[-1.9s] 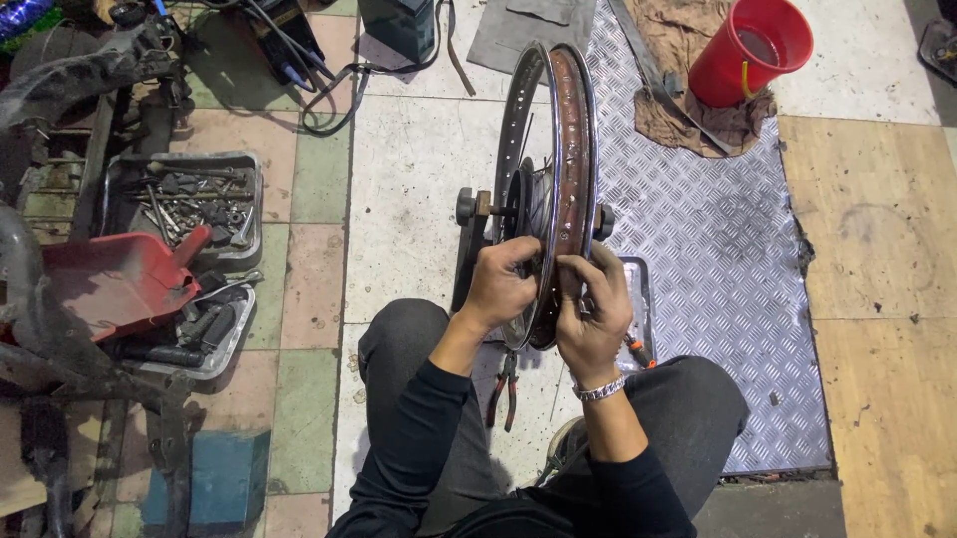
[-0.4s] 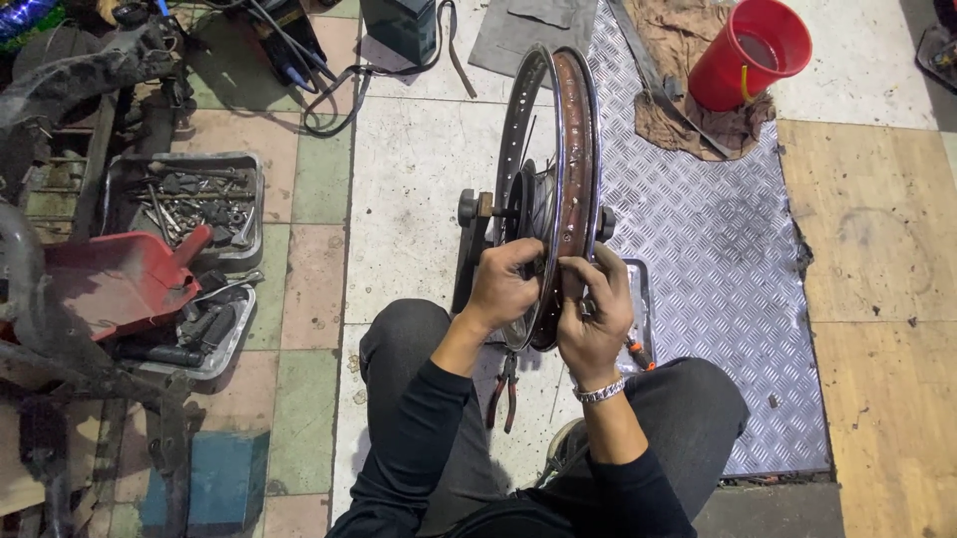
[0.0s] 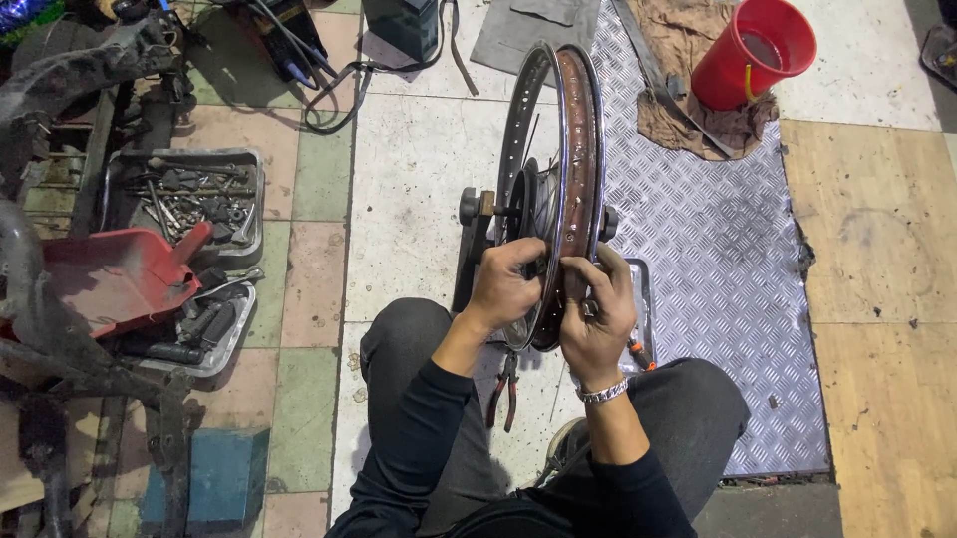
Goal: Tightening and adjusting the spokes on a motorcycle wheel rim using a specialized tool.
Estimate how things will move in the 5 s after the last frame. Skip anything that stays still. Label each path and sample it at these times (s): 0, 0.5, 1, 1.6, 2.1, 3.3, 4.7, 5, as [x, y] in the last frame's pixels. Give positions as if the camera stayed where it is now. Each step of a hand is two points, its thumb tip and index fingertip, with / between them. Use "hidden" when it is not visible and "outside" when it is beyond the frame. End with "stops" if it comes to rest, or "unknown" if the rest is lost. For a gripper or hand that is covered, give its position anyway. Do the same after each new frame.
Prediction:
chrome spoked motorcycle wheel with rusty rim channel: [553, 194] [554, 196] [554, 194] [555, 196] [553, 195] [562, 196] [599, 203] [594, 204]
left hand: [568, 267]/[563, 262] [566, 269]/[564, 263] [569, 267]/[565, 261] [568, 269]/[565, 263] [566, 268]/[564, 264] [561, 269]/[561, 262] [607, 269]/[593, 267] [596, 274]/[595, 261]
right hand: [572, 268]/[569, 260] [565, 269]/[578, 257] [569, 268]/[572, 261] [569, 270]/[574, 256] [573, 267]/[570, 259] [619, 296]/[622, 300] [597, 257]/[573, 246] [599, 254]/[576, 243]

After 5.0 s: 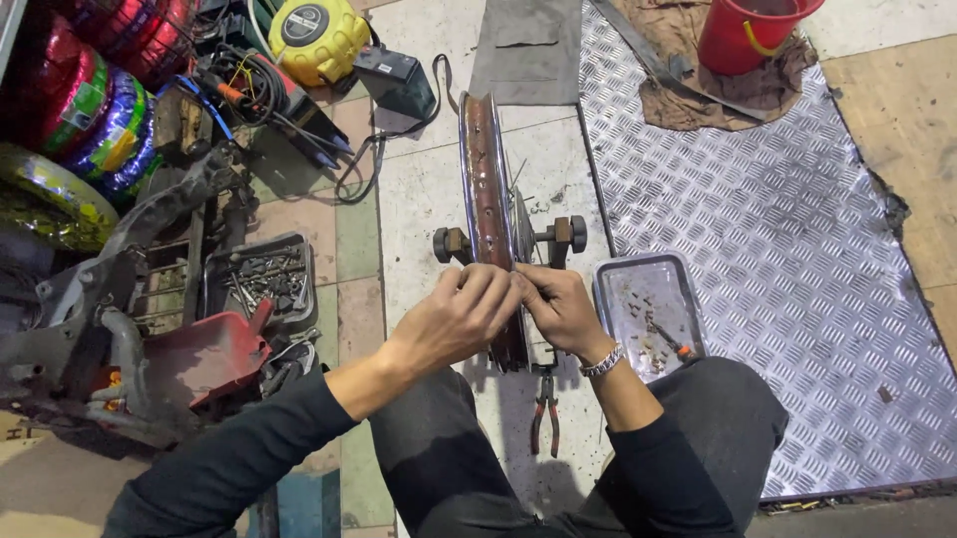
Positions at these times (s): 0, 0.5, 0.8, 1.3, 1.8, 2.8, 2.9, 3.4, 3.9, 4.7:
left hand: [499, 294]/[503, 281] [493, 291]/[487, 286] [496, 287]/[491, 285] [495, 290]/[485, 293] [498, 294]/[484, 302] [499, 295]/[481, 305] [502, 294]/[480, 299] [502, 290]/[487, 292] [500, 296]/[483, 298] [506, 298]/[479, 301]
right hand: [517, 273]/[498, 265] [524, 268]/[505, 272] [516, 256]/[517, 287] [521, 264]/[512, 286] [523, 269]/[516, 291] [522, 266]/[508, 285] [521, 265]/[510, 289] stops

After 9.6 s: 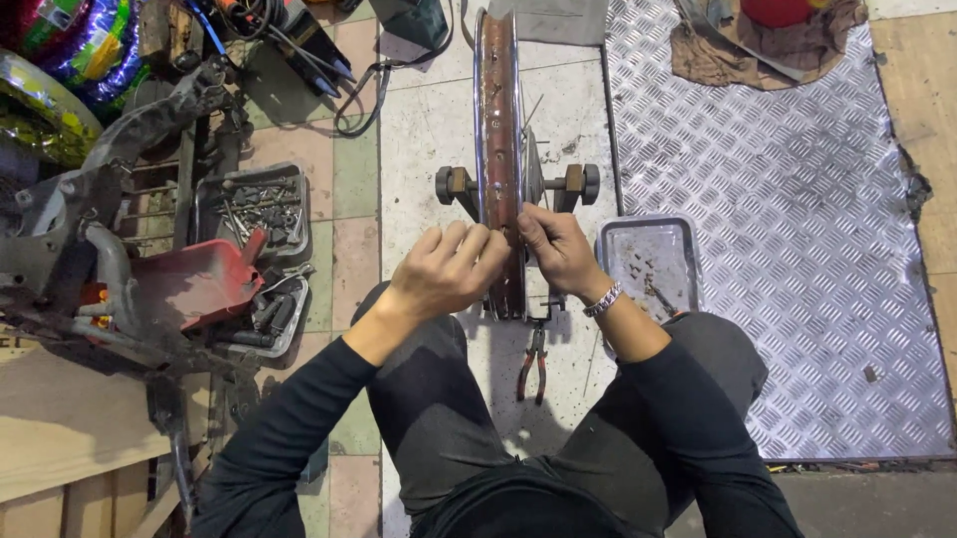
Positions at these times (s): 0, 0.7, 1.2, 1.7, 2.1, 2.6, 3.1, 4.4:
chrome spoked motorcycle wheel with rusty rim channel: [502, 166] [502, 164] [483, 161] [476, 163] [465, 163] [470, 164] [454, 165] [459, 166]
flat metal spoke wrench: hidden hidden [493, 209] [495, 213] [485, 212] [487, 214] [467, 215] [478, 214]
left hand: [506, 244]/[487, 244] [451, 217]/[493, 215] [489, 224]/[531, 230] [500, 226]/[537, 238] [490, 225]/[519, 253] [492, 224]/[519, 255] [472, 217]/[511, 251] [482, 222]/[515, 252]
right hand: [523, 214]/[516, 243] [488, 249]/[522, 240] [499, 217]/[508, 228] [493, 221]/[506, 236] [496, 228]/[492, 217] [494, 225]/[503, 235] [487, 226]/[496, 236] [493, 227]/[492, 226]

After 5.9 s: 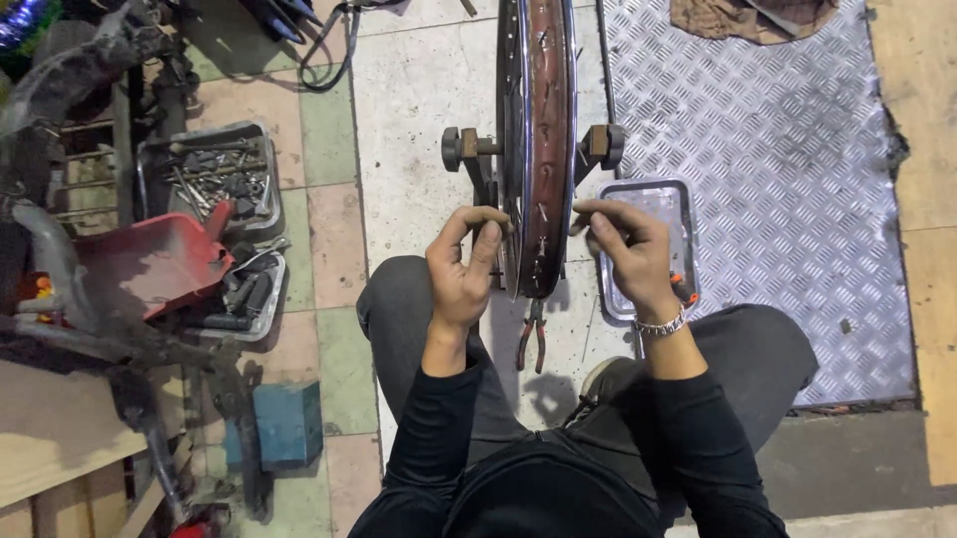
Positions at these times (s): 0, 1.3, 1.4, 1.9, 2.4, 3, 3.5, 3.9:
chrome spoked motorcycle wheel with rusty rim channel: [538, 138] [562, 161] [558, 160] [560, 176] [560, 216] [556, 213] [573, 176] [573, 176]
flat metal spoke wrench: hidden hidden hidden hidden hidden hidden [648, 191] [586, 215]
left hand: [494, 221]/[507, 216] [565, 162]/[564, 150] [561, 160]/[563, 151] [568, 151]/[557, 144] [567, 149]/[571, 133] [560, 166]/[576, 144] [531, 197]/[537, 182] [574, 244]/[573, 228]
right hand: [589, 214]/[574, 204] [571, 158]/[561, 130] [564, 162]/[543, 160] [569, 155]/[570, 177] [577, 154]/[554, 132] [585, 155]/[555, 127] [676, 131]/[672, 74] [589, 216]/[561, 157]

